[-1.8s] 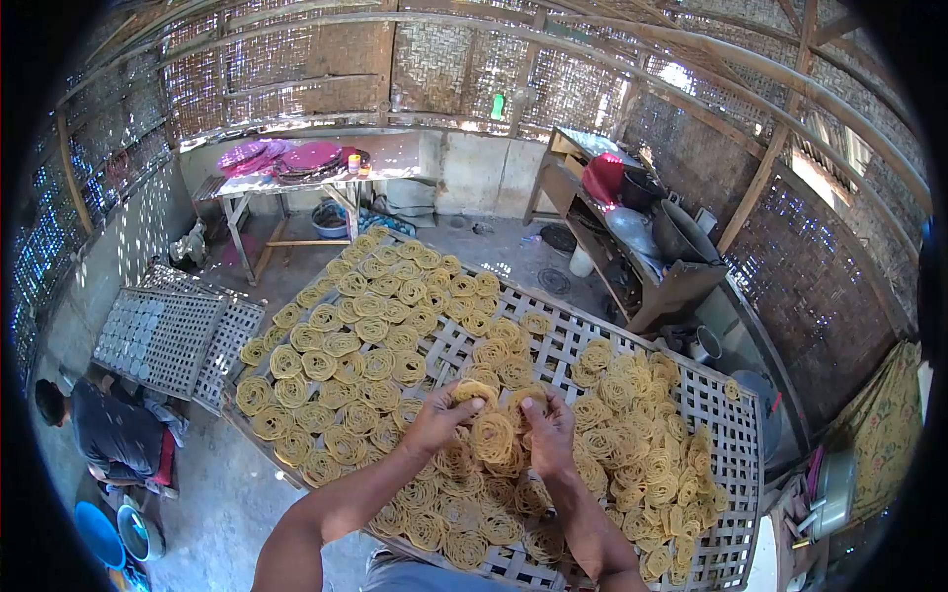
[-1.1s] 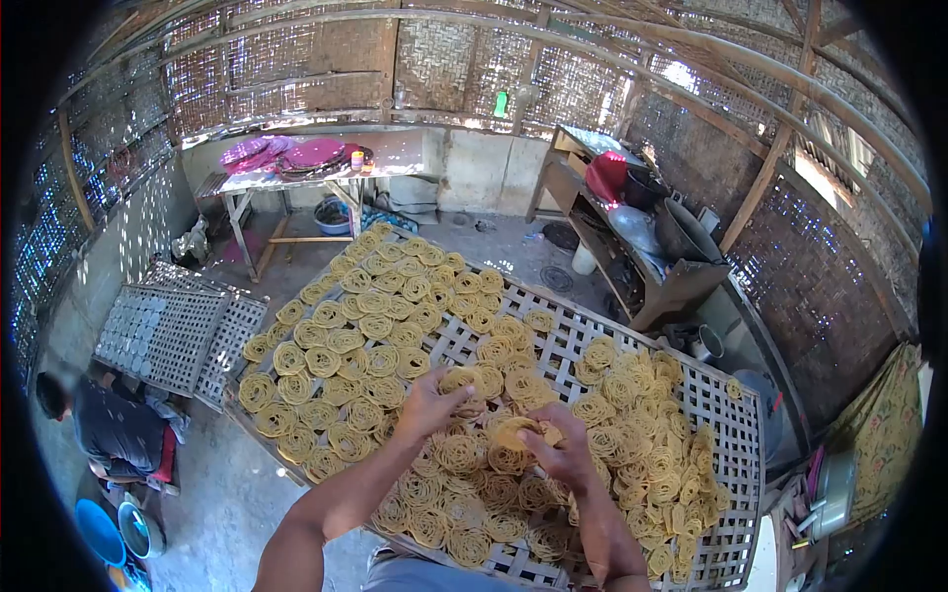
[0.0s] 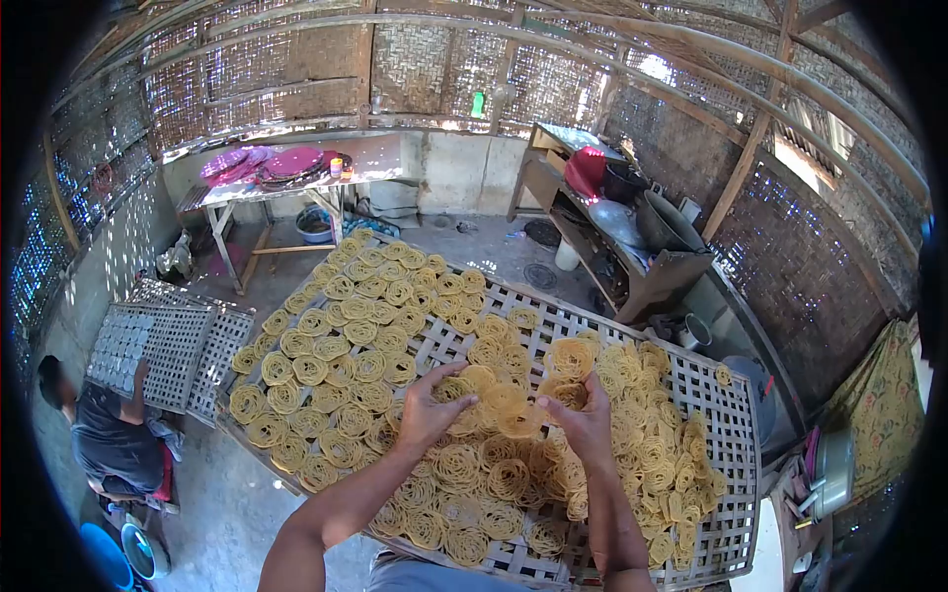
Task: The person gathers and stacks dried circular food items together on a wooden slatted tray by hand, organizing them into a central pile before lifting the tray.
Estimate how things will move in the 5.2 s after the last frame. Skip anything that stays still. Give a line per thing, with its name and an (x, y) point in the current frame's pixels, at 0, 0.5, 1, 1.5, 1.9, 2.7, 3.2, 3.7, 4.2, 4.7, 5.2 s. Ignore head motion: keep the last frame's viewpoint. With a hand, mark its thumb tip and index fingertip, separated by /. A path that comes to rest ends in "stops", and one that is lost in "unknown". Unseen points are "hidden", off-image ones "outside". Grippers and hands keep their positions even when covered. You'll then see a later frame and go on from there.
small stack of yellow spiral crackers: (462, 392) (465, 393) (495, 408) (494, 413) (490, 416) (499, 409) hidden hidden hidden hidden hidden
few yellow spiral crackers: (564, 388) (539, 412) hidden hidden hidden hidden hidden hidden hidden hidden hidden
handful of yellow spiral crackers: hidden hidden hidden hidden hidden (469, 473) (480, 473) (487, 464) (488, 464) (483, 449) (479, 408)
left hand: (475, 400)/(462, 365) (472, 398)/(463, 365) (489, 425)/(493, 387) (486, 427)/(489, 414) (476, 416)/(482, 400) (488, 421)/(487, 384) (459, 519)/(473, 443) (470, 490)/(483, 425) (469, 481)/(487, 426) (478, 464)/(493, 428) (494, 408)/(478, 371)
right hand: (543, 396)/(560, 370) (551, 409)/(544, 389) (522, 400)/(518, 391) (532, 401)/(532, 395) (521, 401)/(521, 395) (532, 394)/(529, 397) (486, 534)/(491, 456) (519, 439)/(532, 404) (486, 506)/(520, 479) (503, 471)/(517, 459) (559, 414)/(583, 395)

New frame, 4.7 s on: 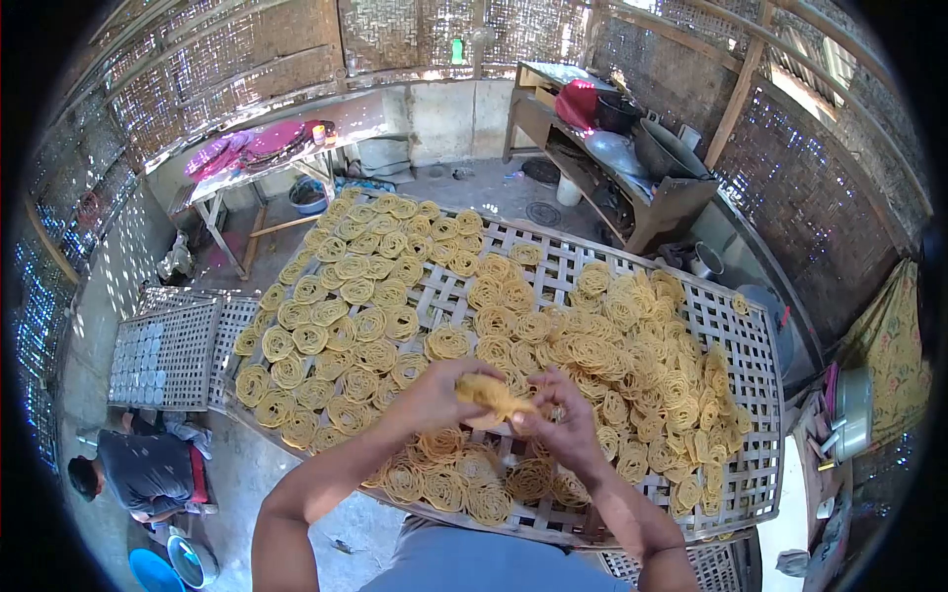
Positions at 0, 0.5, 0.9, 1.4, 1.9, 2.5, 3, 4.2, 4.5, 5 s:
handful of yellow spiral crackers: (493, 398) (486, 355) (465, 346) (465, 346) hidden hidden hidden hidden hidden hidden
handful of yellow spiral crackers: (471, 485) (471, 485) (475, 490) (479, 485) (518, 365) (513, 361) hidden hidden hidden hidden
bunch of yellow spiral crackers: hidden (356, 421) (356, 421) (356, 421) (356, 421) (356, 421) (341, 425) (395, 351) (470, 351) (491, 345)
left hand: (490, 416)/(502, 375) (501, 353)/(480, 315) (463, 514)/(479, 444) (461, 502)/(469, 476) (498, 381)/(491, 362) (488, 386)/(466, 348) (305, 384)/(268, 357) (384, 332)/(377, 316) (440, 334)/(439, 326) (458, 357)/(452, 336)
right hand: (517, 421)/(530, 406) (570, 354)/(594, 330) (503, 526)/(488, 461) (509, 498)/(481, 467) (526, 370)/(516, 364) (545, 374)/(559, 340) (412, 510)/(378, 446) (420, 361)/(418, 326) (507, 313)/(503, 308) (552, 290)/(534, 285)

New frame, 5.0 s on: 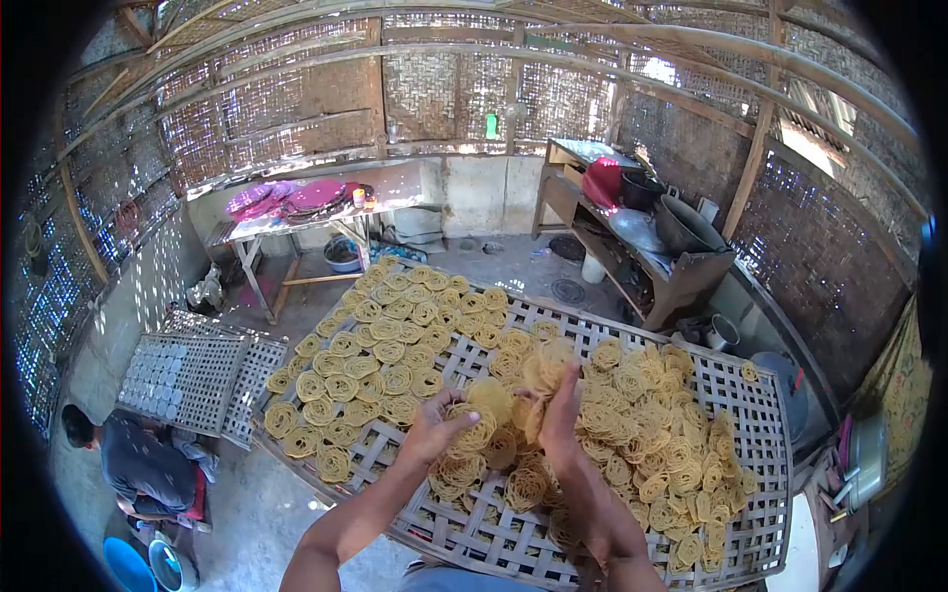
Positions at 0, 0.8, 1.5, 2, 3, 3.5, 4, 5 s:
bunch of yellow spiral crackers: (507, 406) (473, 405) (470, 404) hidden hidden hidden hidden hidden
cluster of yellow spiral crackers: (353, 355) (346, 357) (369, 352) (485, 418) (494, 428) (495, 434) (483, 409) (469, 415)
left hand: (477, 416)/(473, 398) (372, 350)/(344, 323) (360, 344)/(345, 323) (479, 400)/(473, 376) (477, 402)/(484, 392) (478, 402)/(485, 398) (450, 382)/(452, 378) (464, 409)/(455, 397)
right hand: (565, 362)/(550, 357) (496, 407)/(510, 396) (490, 407)/(505, 395) (516, 391)/(522, 372) (514, 395)/(510, 389) (525, 394)/(516, 390) (500, 410)/(517, 385) (483, 442)/(494, 400)

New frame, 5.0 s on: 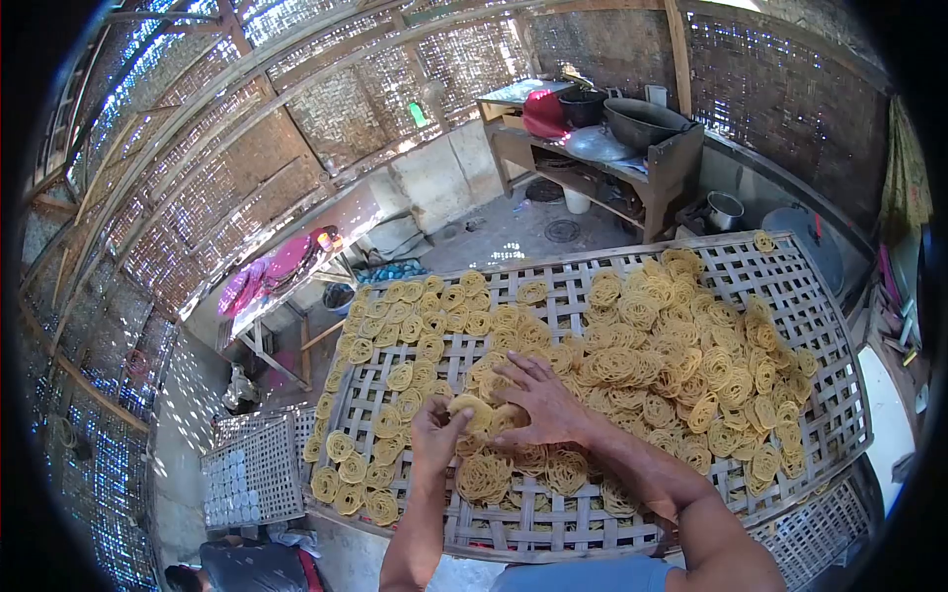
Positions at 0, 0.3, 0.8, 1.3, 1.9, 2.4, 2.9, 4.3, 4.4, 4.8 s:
handful of yellow spiral crackers: (400, 408) (400, 408) (410, 408) (423, 385) (423, 401) (395, 423) (415, 399) hidden hidden hidden
few yellow spiral crackers: (353, 490) (353, 490) (353, 490) (353, 490) (353, 490) (353, 490) (353, 490) (367, 484) (372, 482) (420, 466)
left hand: (471, 412)/(459, 403) (452, 402)/(447, 390) (441, 418)/(398, 392) (452, 401)/(428, 379) (443, 424)/(399, 380) (401, 430)/(391, 408) (424, 395)/(424, 389) (381, 480)/(334, 458) (391, 481)/(343, 456) (441, 477)/(413, 446)
right hand: (500, 438)/(496, 392) (500, 414)/(497, 395) (502, 411)/(505, 374) (504, 412)/(504, 378) (504, 411)/(506, 379) (504, 412)/(507, 382) (487, 411)/(495, 377) (496, 413)/(500, 377) stops

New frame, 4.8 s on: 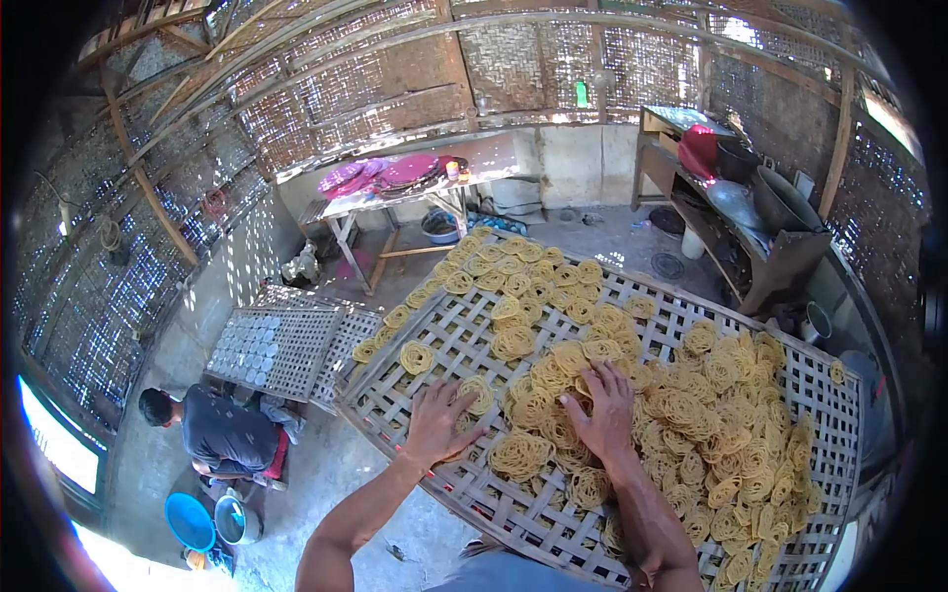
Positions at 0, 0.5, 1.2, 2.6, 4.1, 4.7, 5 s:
few yellow spiral crackers: (467, 414) (518, 391) hidden hidden hidden hidden hidden
bunch of yellow spiral crackers: (526, 277) (526, 277) (540, 291) (515, 293) (517, 298) stops
left hand: (482, 433)/(473, 393) (523, 358)/(514, 354) (519, 328)/(492, 301) (518, 323)/(458, 289) (510, 314)/(452, 291) (510, 313)/(451, 292) (517, 322)/(457, 291)
right hand: (567, 400)/(585, 372) (552, 402)/(561, 383) (557, 279)/(584, 252) (482, 262)/(486, 241) (470, 279)/(462, 265) (464, 266)/(464, 248) (494, 274)/(495, 276)

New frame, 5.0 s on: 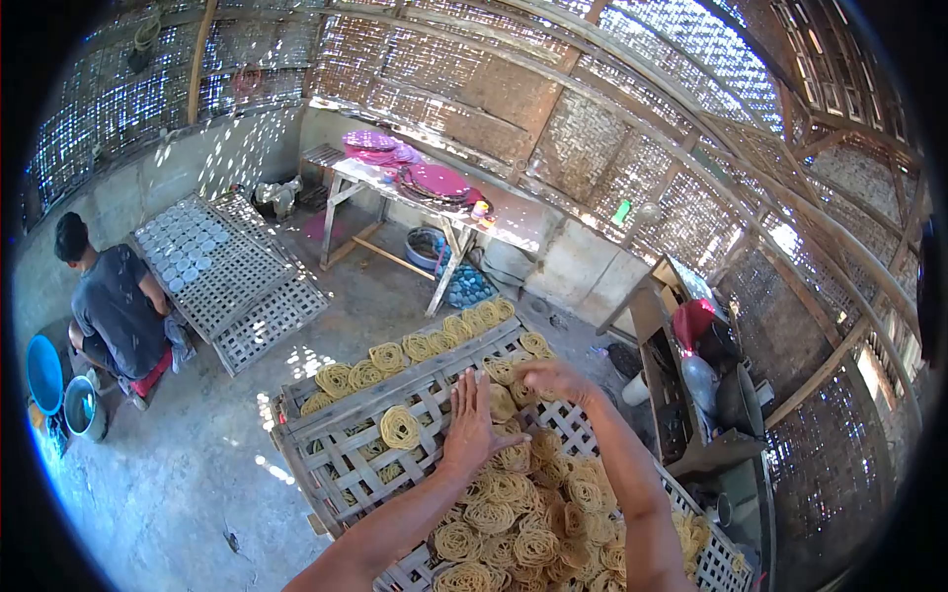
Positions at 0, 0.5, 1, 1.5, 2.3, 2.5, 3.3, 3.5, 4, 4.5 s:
bunch of yellow spiral crackers: (507, 392) (509, 387) (517, 395) (508, 407) (538, 446) (551, 463) (580, 522) (586, 529) (613, 531) (614, 525)
left hand: (526, 439)/(481, 375) (525, 440)/(495, 387) (524, 441)/(488, 381) (522, 441)/(487, 377) (535, 469)/(533, 407) (540, 462)/(565, 421) (542, 538)/(545, 483) (581, 524)/(590, 496) (605, 480)/(611, 466) (566, 559)/(583, 536)
right hand: (526, 377)/(517, 373) (515, 344)/(536, 343) (516, 361)/(532, 359) (491, 371)/(507, 358) (549, 412)/(548, 404) (558, 436)/(557, 430) (568, 584)/(618, 534) (560, 564)/(605, 521) (643, 561)/(660, 524) outside/(618, 548)

